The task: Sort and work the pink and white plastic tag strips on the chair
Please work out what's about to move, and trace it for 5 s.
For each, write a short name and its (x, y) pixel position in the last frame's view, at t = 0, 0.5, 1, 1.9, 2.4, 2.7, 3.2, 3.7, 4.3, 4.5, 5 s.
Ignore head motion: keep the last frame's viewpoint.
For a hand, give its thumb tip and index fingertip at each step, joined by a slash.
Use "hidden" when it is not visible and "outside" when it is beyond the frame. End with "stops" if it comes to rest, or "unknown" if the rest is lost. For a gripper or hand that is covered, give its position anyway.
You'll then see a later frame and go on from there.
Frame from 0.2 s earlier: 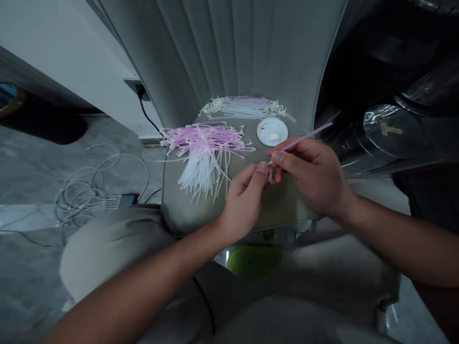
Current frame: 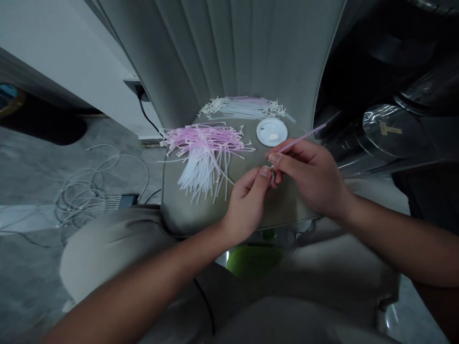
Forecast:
left hand: (271, 166)/(273, 188) (273, 170)/(276, 190) (266, 162)/(271, 184) (262, 160)/(266, 182) (262, 159)/(268, 182) (262, 161)/(265, 182) (268, 164)/(272, 186) (267, 163)/(272, 186) (266, 160)/(269, 184) (265, 160)/(267, 183) (262, 159)/(264, 183)

